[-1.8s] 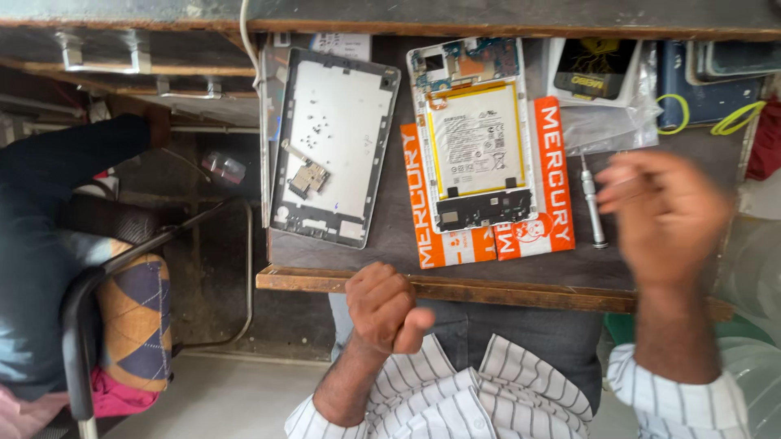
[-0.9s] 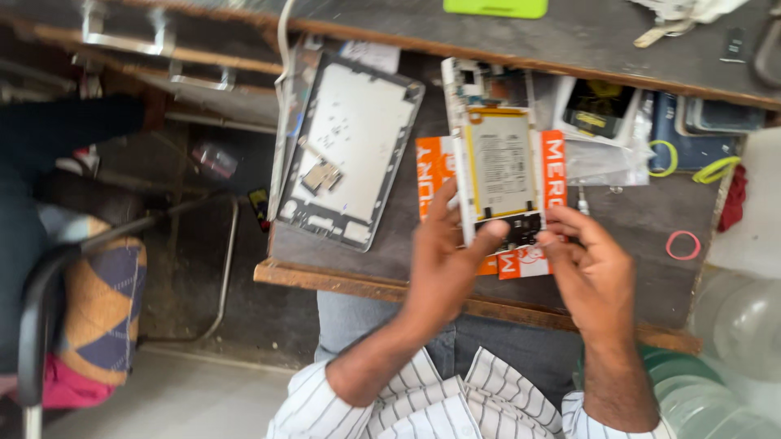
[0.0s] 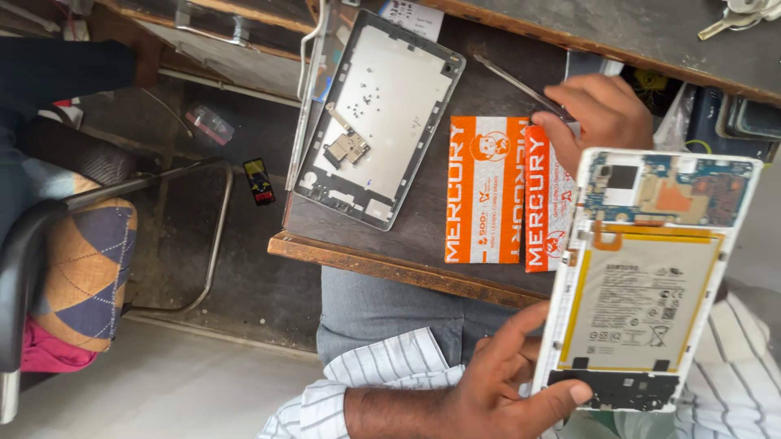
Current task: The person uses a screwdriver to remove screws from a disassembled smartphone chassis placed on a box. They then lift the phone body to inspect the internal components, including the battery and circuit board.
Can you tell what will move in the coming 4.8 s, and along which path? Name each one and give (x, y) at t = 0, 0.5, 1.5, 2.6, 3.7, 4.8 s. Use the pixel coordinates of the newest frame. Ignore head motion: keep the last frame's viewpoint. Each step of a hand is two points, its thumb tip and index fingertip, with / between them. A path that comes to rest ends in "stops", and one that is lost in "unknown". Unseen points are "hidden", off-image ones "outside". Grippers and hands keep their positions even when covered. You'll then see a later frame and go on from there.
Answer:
opened white tablet chassis with battery: (642, 280) (605, 296) (537, 153) (552, 147) (544, 147) (543, 152)
flat metal pry tool: (522, 87) (536, 82) (626, 214) (613, 239) (615, 240) (620, 220)
left hand: (576, 395)/(564, 306) (552, 394)/(536, 307) (518, 216)/(507, 172) (500, 243)/(510, 182) (535, 241)/(516, 157) (533, 240)/(515, 157)
right hand: (539, 119)/(555, 98) (552, 101)/(551, 93) (631, 219)/(641, 211) (590, 239)/(600, 220) (611, 235)/(610, 220) (608, 212)/(603, 210)

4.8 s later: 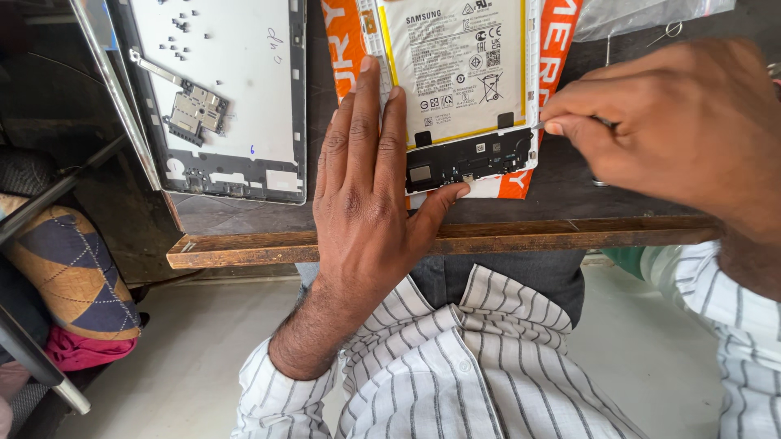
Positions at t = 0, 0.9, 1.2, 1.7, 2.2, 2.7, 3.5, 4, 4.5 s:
opened white tablet chassis with battery: (454, 51) (458, 53) (461, 53) (461, 55) (459, 56) (461, 56) (461, 58) (460, 62) (464, 64)
flat metal pry tool: (586, 122) (592, 123) (599, 122) (602, 168) (597, 133) (580, 130) (525, 125) (539, 122) (559, 109)
left hand: (465, 190)/(394, 92) (468, 188)/(397, 93) (468, 185)/(398, 92) (469, 184)/(398, 93) (468, 187)/(397, 98) (470, 188)/(398, 98) (444, 199)/(394, 100) stops
right hand: (561, 121)/(556, 116) (560, 135)/(555, 123) (562, 137)/(561, 124) (578, 167)/(577, 158) (563, 133)/(568, 124) (558, 134)/(554, 125) (520, 128)/(516, 116) (522, 121)/(527, 107) (525, 120)/(530, 101)

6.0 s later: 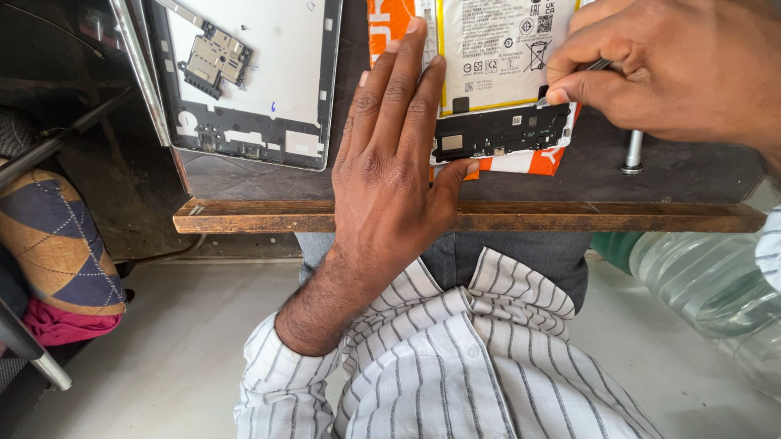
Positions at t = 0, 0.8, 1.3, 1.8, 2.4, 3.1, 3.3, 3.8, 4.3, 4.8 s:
opened white tablet chassis with battery: (505, 32) (513, 17) (513, 12) (515, 3) (522, 19) (556, 85) (562, 98) (469, 115) (470, 88) (470, 80)
flat metal pry tool: (591, 69) (659, 83) (647, 90) (645, 81) (663, 87) hidden hidden hidden (658, 125) (622, 146)
orange and white Mercury packet: (387, 29) (387, 29) (387, 29) (387, 29) (387, 29) (466, 36) (486, 16) outside stops
orange and white Mercury packet: (537, 162) (537, 162) (537, 162) (537, 162) (537, 162) (517, 112) (641, 48) stops
left hand: (459, 164)/(435, 67) (487, 145)/(433, 55) (421, 157)/(424, 78) (441, 171)/(460, 84) (478, 187)/(436, 73) (476, 140)/(429, 42) (339, 139)/(352, 53) (371, 101)/(369, 74) (395, 89)/(307, 11) (393, 86)/(314, 20)
right hand: (557, 95)/(555, 86) (578, 100)/(604, 67) (568, 126)/(611, 57) (557, 102)/(605, 46) (591, 108)/(605, 51) unknown

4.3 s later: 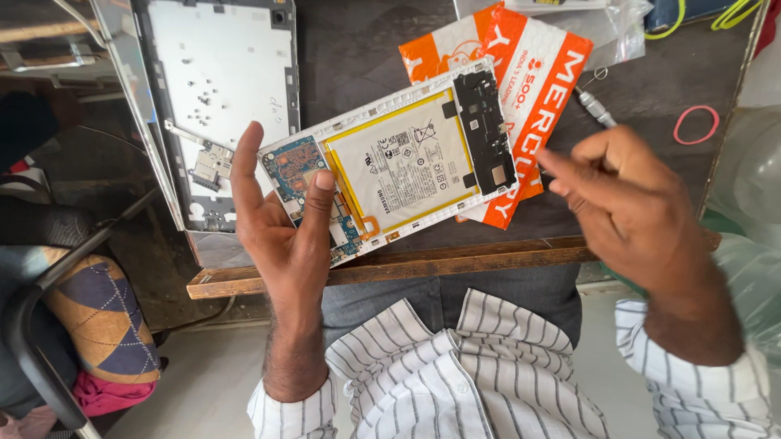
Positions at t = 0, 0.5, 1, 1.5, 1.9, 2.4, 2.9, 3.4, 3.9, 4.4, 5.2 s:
flat metal pry tool: (555, 173) (541, 189) (534, 178) (531, 175) (534, 158) (527, 139) (525, 127) (523, 138) (522, 141) (531, 136) (536, 138)
left hand: (326, 175)/(254, 128) (328, 171)/(261, 132) (328, 170)/(264, 133) (326, 174)/(260, 134) (327, 175)/(261, 134) (326, 173)/(261, 135) (328, 173)/(263, 136) (322, 174)/(263, 138) (317, 174)/(263, 137) (329, 172)/(270, 134) (331, 171)/(273, 132)
right hand: (570, 181)/(544, 151) (552, 204)/(536, 177) (554, 188)/(533, 168) (561, 197)/(532, 166) (567, 183)/(540, 158) (561, 142)/(539, 140) (561, 137)/(528, 127) (552, 147)/(528, 132) (550, 152)/(525, 134) (530, 142)/(537, 144) (536, 143)/(536, 140)

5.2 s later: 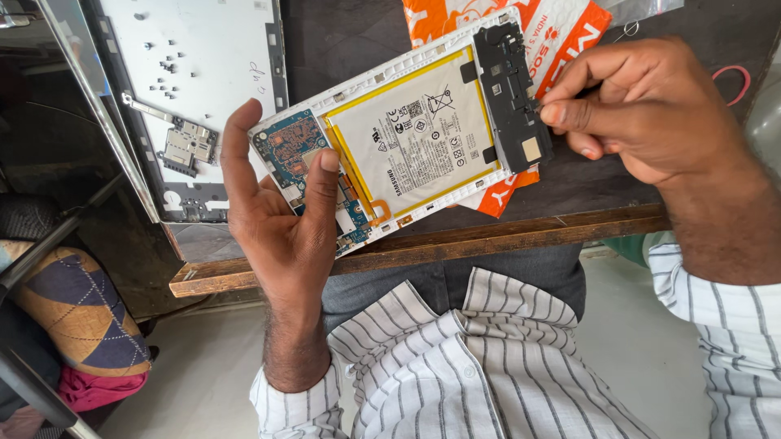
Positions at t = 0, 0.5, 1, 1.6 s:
flat metal pry tool: (552, 107) (557, 106) (596, 65) (589, 64)
right hand: (552, 113)/(551, 109) (561, 110)/(556, 96) (553, 56)/(559, 49) (551, 56)/(552, 49)

